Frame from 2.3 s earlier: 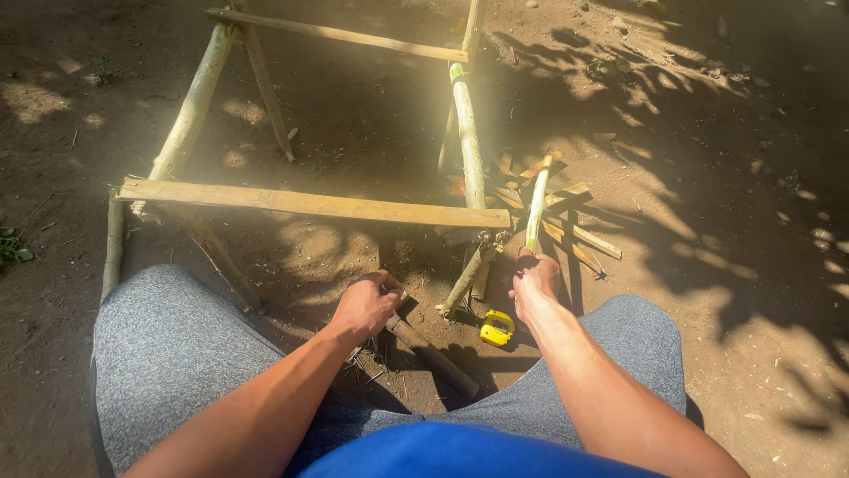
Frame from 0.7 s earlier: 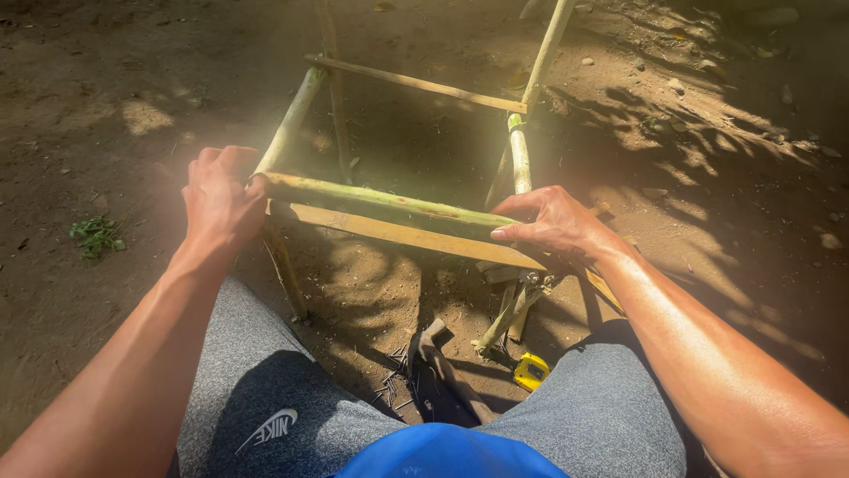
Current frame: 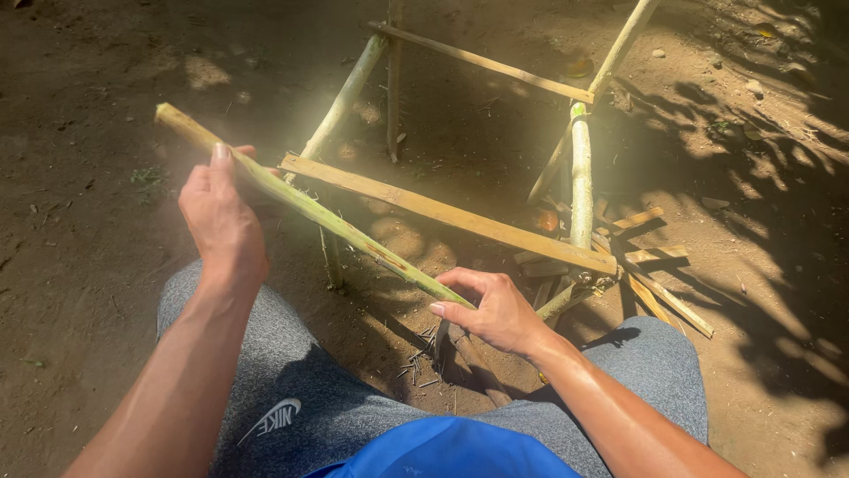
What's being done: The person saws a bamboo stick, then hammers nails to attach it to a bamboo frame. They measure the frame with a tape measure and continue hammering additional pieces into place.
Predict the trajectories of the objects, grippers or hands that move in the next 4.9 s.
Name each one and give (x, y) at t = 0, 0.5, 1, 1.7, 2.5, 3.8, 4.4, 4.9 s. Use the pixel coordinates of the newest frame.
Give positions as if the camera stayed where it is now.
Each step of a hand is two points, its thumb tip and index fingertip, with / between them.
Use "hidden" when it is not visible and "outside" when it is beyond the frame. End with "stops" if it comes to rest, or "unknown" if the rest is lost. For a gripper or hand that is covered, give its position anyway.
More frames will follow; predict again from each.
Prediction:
pale green round stick with an orange-brown tip: (318, 214) (400, 295) (403, 297) (408, 285) (408, 302) (405, 301) (399, 292) (427, 307)
left hand: (217, 148)/(249, 154) (322, 262)/(331, 262) (326, 268)/(332, 270) (338, 251)/(348, 259) (365, 284)/(362, 287) (373, 320)/(370, 315) (370, 319)/(368, 309) (413, 312)/(409, 307)
right hand: (434, 310)/(436, 290) (501, 340)/(506, 335) (505, 341)/(509, 345) (493, 336)/(496, 329) (474, 343)/(477, 332) (459, 370)/(481, 373) (490, 350)/(496, 356) (547, 339)/(540, 343)

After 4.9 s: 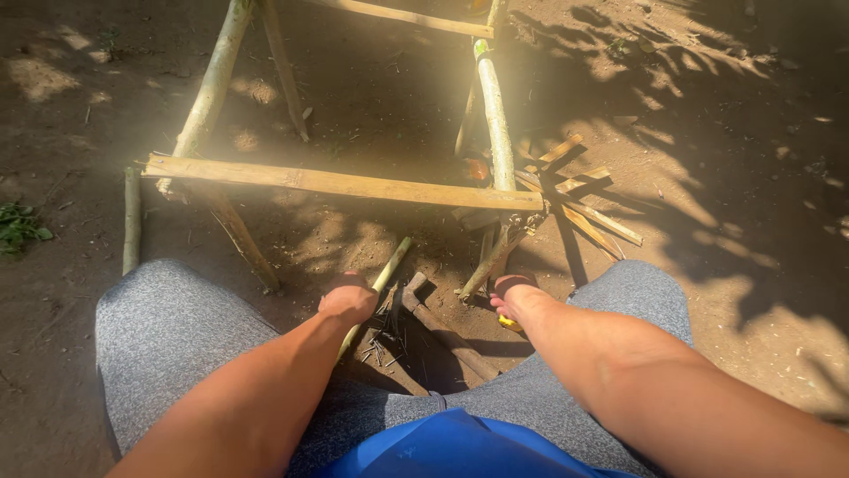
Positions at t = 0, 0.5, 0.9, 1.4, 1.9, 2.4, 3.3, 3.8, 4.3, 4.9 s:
flat split bamboo slat: (501, 258) (501, 258) (504, 212) (538, 196) (533, 239) (516, 250) (609, 186) (726, 83) (493, 20) (267, 28)
yellow tape measure: (508, 320) (508, 320) (508, 320) (508, 320) (504, 311) (500, 304) (552, 247) (600, 239) (479, 199) (355, 204)
left hand: (366, 296)/(361, 292) (412, 275)/(411, 263) (410, 275)/(407, 262) (417, 286)/(412, 281) (484, 273)/(484, 291) (497, 297)/(497, 301) (491, 284)/(491, 278) (564, 248)/(552, 252) (452, 173)/(447, 166) (329, 178)/(333, 183)
right hand: (504, 281)/(499, 287) (489, 244)/(488, 245) (489, 251)/(485, 247) (535, 225)/(530, 225) (516, 287)/(509, 288) (510, 305)/(517, 305) (559, 229)/(551, 234) (616, 224)/(600, 219) (465, 235)/(475, 209) (354, 239)/(346, 208)

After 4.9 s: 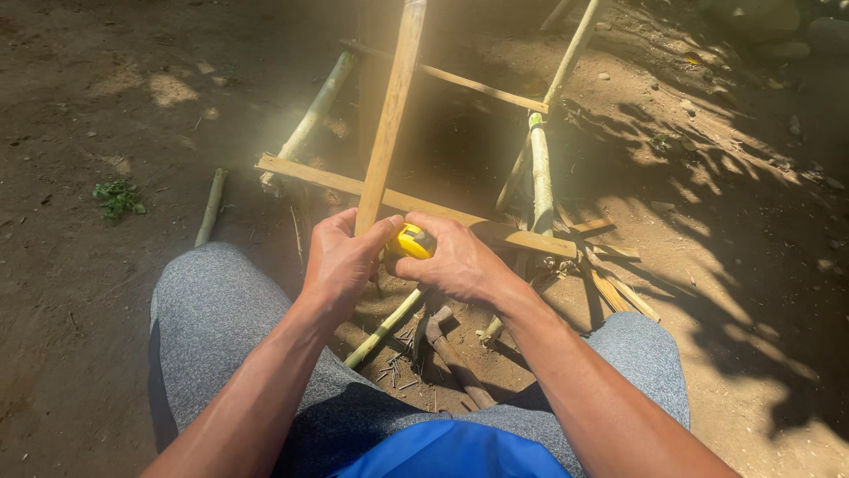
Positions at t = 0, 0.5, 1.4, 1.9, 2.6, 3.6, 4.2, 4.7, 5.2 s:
flat split bamboo slat: (393, 113) (374, 80) outside outside outside outside outside outside outside
yellow tape measure: (411, 242) (408, 210) outside outside outside outside outside outside (208, 52)
left hand: (398, 218)/(399, 221) (387, 192)/(390, 203) outside outside outside outside outside outside outside
right hand: (406, 271)/(403, 243) (395, 224)/(394, 212) outside outside outside outside outside outside (227, 16)/(226, 27)

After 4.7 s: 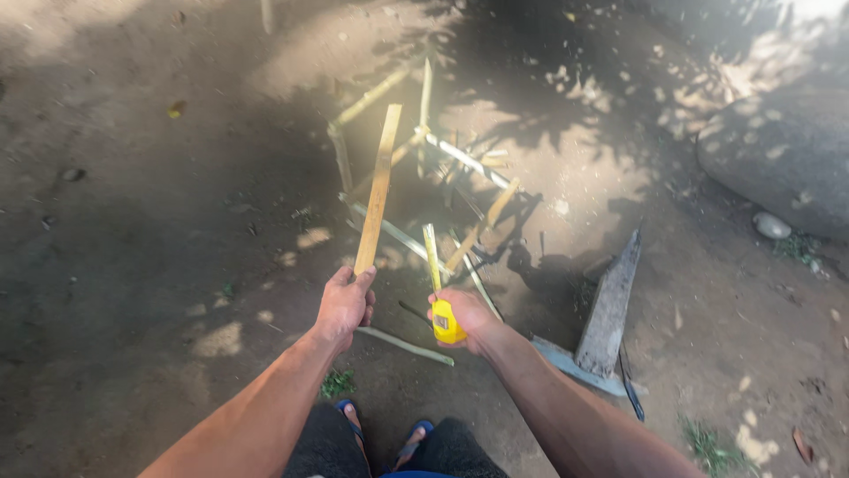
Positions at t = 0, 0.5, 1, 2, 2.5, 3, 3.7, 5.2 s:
flat split bamboo slat: (379, 190) (380, 233) (360, 300) (372, 325) stops
yellow tape measure: (447, 321) (415, 301) (415, 335) (427, 328) (436, 301) (402, 315) (414, 288) (442, 270)
left hand: (372, 269)/(371, 276) (383, 299)/(382, 295) (373, 334)/(369, 337) (425, 290)/(429, 295) (436, 298)/(435, 291) (404, 300)/(408, 310) (416, 274)/(423, 281) (450, 256)/(449, 261)
right hand: (440, 291)/(431, 300) (415, 281)/(409, 286) (416, 320)/(410, 323) (426, 311)/(420, 312) (440, 281)/(435, 283) (444, 252)/(441, 251) (427, 265)/(425, 264) (449, 252)/(447, 250)

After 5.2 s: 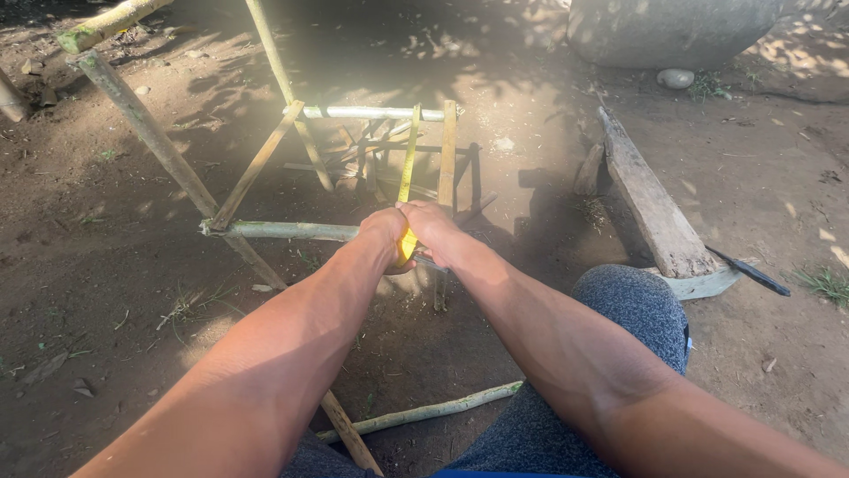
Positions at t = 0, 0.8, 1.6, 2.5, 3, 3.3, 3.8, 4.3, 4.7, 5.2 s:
yellow tape measure: (406, 244) (398, 250) (395, 288) stops
left hand: (405, 211)/(410, 223) (394, 227)/(407, 234) (389, 265)/(404, 266) stops
right hand: (401, 205)/(394, 209) (400, 201)/(396, 210) (402, 245)/(406, 228) (399, 252)/(399, 223) (398, 251)/(398, 225) (401, 238)/(404, 232) (398, 237)/(395, 244) stops

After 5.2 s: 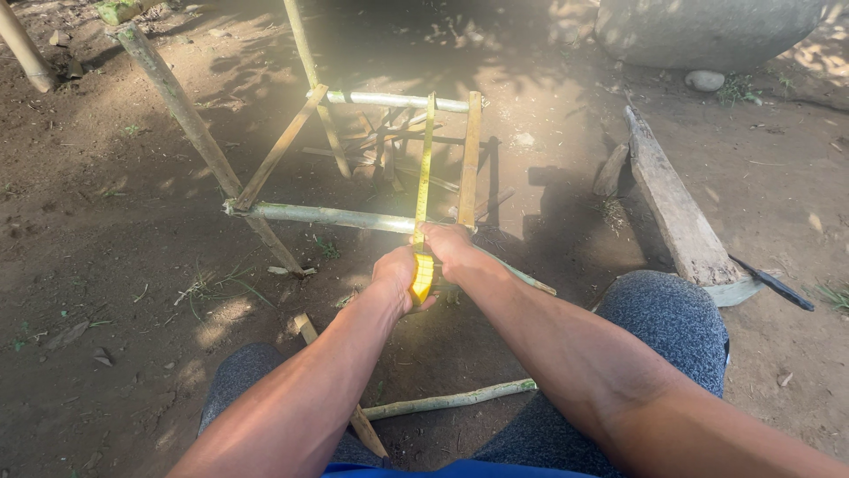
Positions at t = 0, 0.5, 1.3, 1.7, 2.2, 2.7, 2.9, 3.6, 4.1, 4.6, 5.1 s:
flat split bamboo slat: (357, 414) (357, 414) (357, 414) (357, 414) (357, 414) (358, 399) (362, 400) (370, 368) (347, 349) (515, 212) (552, 238)
yellow tape measure: (422, 276) (424, 267) (491, 306) (511, 350) (439, 438) (490, 428) stops
left hand: (412, 248)/(425, 257) (415, 239)/(427, 249) (486, 271)/(492, 284) (487, 319)/(496, 327) (403, 416)/(399, 427) (387, 432)/(356, 440) (389, 438)/(370, 447) (391, 393)/(398, 397) (410, 388)/(397, 400) (508, 335)/(486, 326) (547, 317)/(522, 297)
right hand: (421, 225)/(415, 232) (426, 229)/(422, 227) (492, 262)/(487, 262) (504, 317)/(496, 321) (473, 370)/(458, 357) (434, 377)/(417, 358) (446, 390)/(433, 373) (467, 384)/(458, 380) (473, 376)/(464, 370) (538, 237)/(511, 243) (536, 256)/(528, 260)

